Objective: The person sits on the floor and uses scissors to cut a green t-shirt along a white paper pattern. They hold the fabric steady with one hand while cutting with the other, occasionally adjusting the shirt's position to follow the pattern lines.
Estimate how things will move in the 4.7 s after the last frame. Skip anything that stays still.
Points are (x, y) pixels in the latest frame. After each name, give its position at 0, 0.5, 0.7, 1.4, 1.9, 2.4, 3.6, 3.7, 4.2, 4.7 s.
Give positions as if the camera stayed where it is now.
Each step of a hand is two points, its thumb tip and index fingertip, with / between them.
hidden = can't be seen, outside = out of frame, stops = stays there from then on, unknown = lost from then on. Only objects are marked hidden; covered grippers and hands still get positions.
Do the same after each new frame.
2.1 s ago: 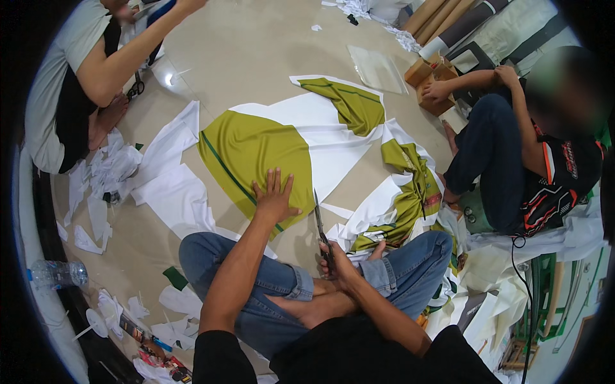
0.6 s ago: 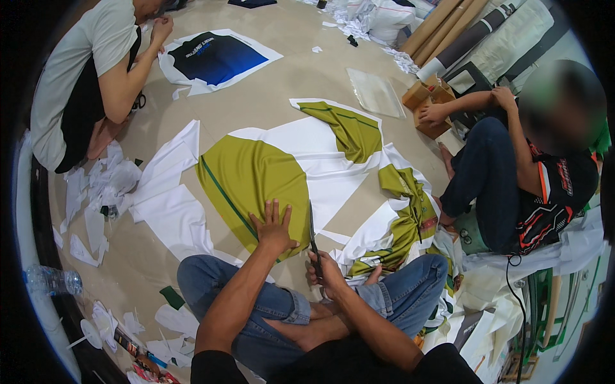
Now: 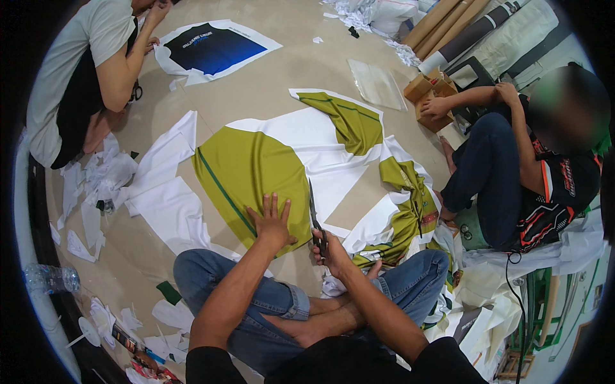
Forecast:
black-handled scissors: (316, 225) (320, 216) (321, 218) (323, 199) (324, 190) (322, 182) (315, 163) (317, 165) (350, 227) (315, 247)
olive green sleeve panel with stripe: hidden hidden hidden hidden hidden hidden (252, 182) (251, 181) (306, 181) (256, 195)
right hand: (315, 232)/(313, 237) (319, 221)/(320, 230) (319, 222)/(319, 229) (322, 206)/(322, 211) (325, 197)/(327, 199) (324, 190)/(326, 192) (323, 173)/(322, 170) (324, 175)/(324, 169) (350, 234)/(344, 236) (319, 255)/(310, 260)

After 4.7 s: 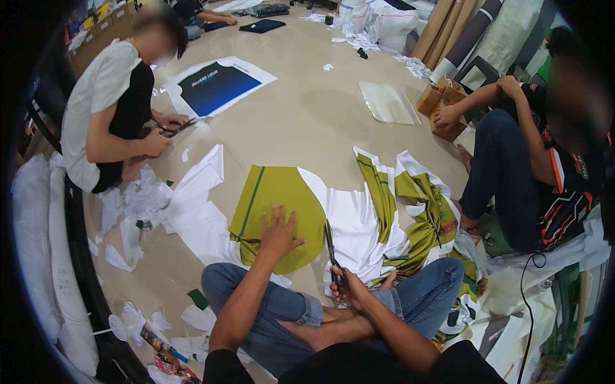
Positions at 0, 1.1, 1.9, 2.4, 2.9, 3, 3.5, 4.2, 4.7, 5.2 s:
black-handled scissors: (333, 260) (342, 247) (341, 234) (339, 226) (334, 216) (332, 215) (328, 211) (322, 205) (319, 203) (340, 223)
olive green sleeve panel with stripe: (280, 215) hidden hidden hidden hidden hidden hidden hidden (278, 216) (266, 210)
right hand: (337, 267)/(330, 273) (341, 255)/(344, 257) (341, 242)/(344, 244) (339, 233)/(342, 233) (335, 225)/(337, 228) (333, 222)/(336, 225) (327, 216)/(331, 222) (319, 209)/(324, 217) (316, 205)/(322, 216) (340, 233)/(341, 233)

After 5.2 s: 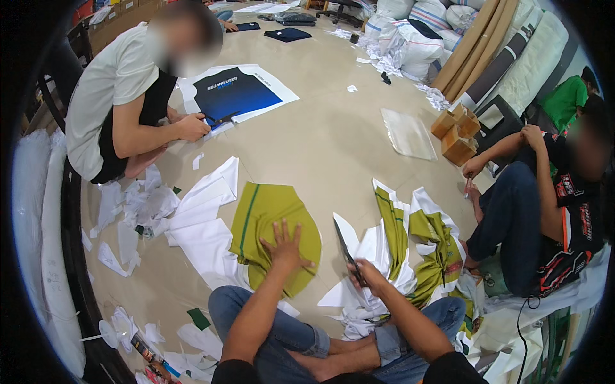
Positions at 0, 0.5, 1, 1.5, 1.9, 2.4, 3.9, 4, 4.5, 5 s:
black-handled scissors: (349, 256) (344, 287) (325, 305) (387, 277) (405, 277) (383, 275) (358, 294) (358, 294) (354, 290) (352, 288)
olive green sleeve panel with stripe: (275, 235) (228, 211) stops
olive green sleeve panel with white border: (392, 228) (392, 228) (369, 197) (342, 224) (352, 258) (324, 185) (282, 249) stops
white fabric offcut: (369, 254) (369, 254) (351, 253) (396, 251) (404, 254) (328, 138) (332, 194) stops
left hand: (311, 265)/(296, 223) (337, 244)/(335, 217) (333, 226)/(316, 191) (367, 293)/(354, 275) (359, 269)/(367, 243) (322, 203)/(304, 178) (333, 290)/(319, 248) (333, 290)/(319, 247) unknown
right hand: (349, 267)/(349, 266) (348, 299)/(342, 298) (329, 315)/(327, 309) (391, 280)/(384, 277) (406, 279)/(401, 278) (386, 279)/(378, 279) (362, 304)/(359, 301) (362, 305)/(360, 301) (356, 302)/(355, 299) (352, 300)/(353, 295)

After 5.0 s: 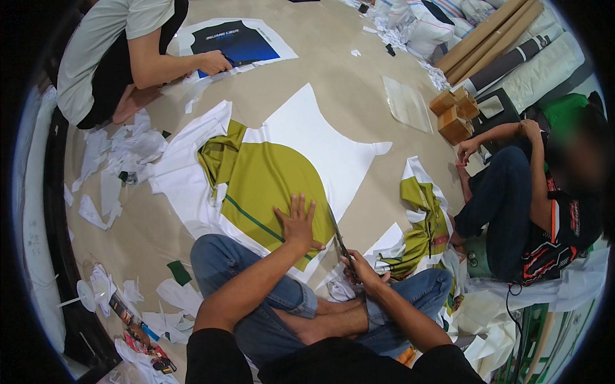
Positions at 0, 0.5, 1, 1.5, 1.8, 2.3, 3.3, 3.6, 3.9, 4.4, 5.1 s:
black-handled scissors: (342, 246) (337, 240) (336, 228) (337, 211) (338, 206) (337, 194) (370, 208) (352, 257) (331, 260) (337, 248) (335, 247)
olive green sleeve panel with white border: (275, 197) (274, 197) (274, 198) (273, 199) (274, 198) (274, 199) (314, 194) (327, 202) (289, 195) stops
white fabric offcut: (329, 148) (329, 148) (329, 148) (329, 148) (329, 148) (329, 148) (360, 153) (390, 224) (367, 214) stops
right hand: (341, 258)/(342, 254) (336, 247)/(336, 245) (336, 236)/(336, 235) (340, 222)/(340, 220) (341, 218)/(341, 216) (341, 204)/(340, 202) (371, 215)/(367, 216) (351, 257)/(344, 265) (330, 268)/(322, 270) (338, 257)/(327, 263) (333, 253)/(329, 261)

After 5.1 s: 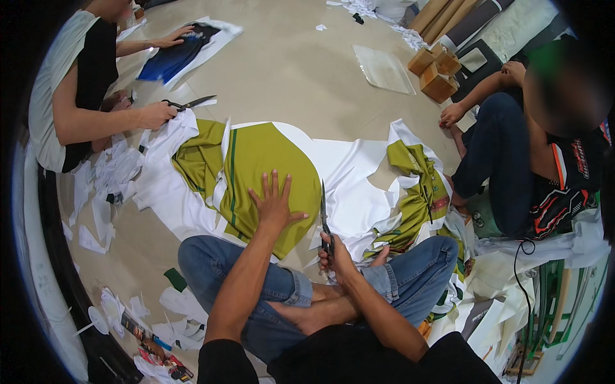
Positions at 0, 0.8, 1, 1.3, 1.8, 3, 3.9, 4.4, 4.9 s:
black-handled scissors: (326, 227) (330, 215) (332, 215) (334, 209) (337, 192) (323, 166) (311, 159) (305, 155) (299, 153)
right hand: (324, 234)/(322, 243) (332, 223)/(326, 228) (332, 221)/(330, 227) (333, 215)/(333, 217) (339, 200)/(339, 201) (328, 175)/(329, 175) (312, 167)/(315, 168) (307, 164)/(310, 165) (301, 161)/(304, 162)

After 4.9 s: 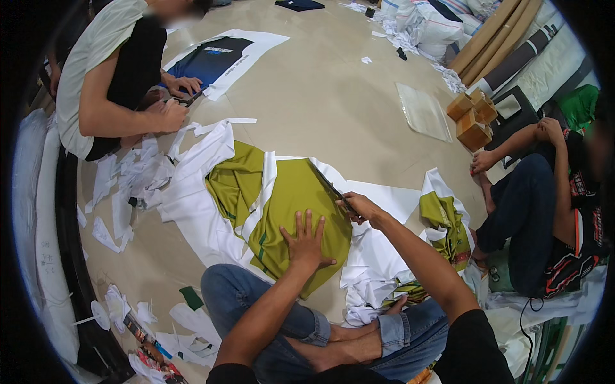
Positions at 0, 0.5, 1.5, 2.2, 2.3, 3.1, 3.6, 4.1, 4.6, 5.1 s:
black-handled scissors: (336, 193) (333, 192) (410, 261) (362, 280) (360, 282) (354, 274) stops
olive green sleeve panel with white border: hidden hidden (344, 242) (299, 213) (298, 215) (295, 218) (293, 221) (293, 222) (294, 223) hidden
right hand: (338, 202)/(340, 203) (332, 198)/(334, 199) (410, 255)/(405, 259) (363, 289)/(358, 285) (361, 290)/(356, 287) (354, 282)/(352, 284) (353, 282)/(352, 284) (353, 282)/(350, 280) (356, 281)/(350, 285) (360, 284)/(351, 287)

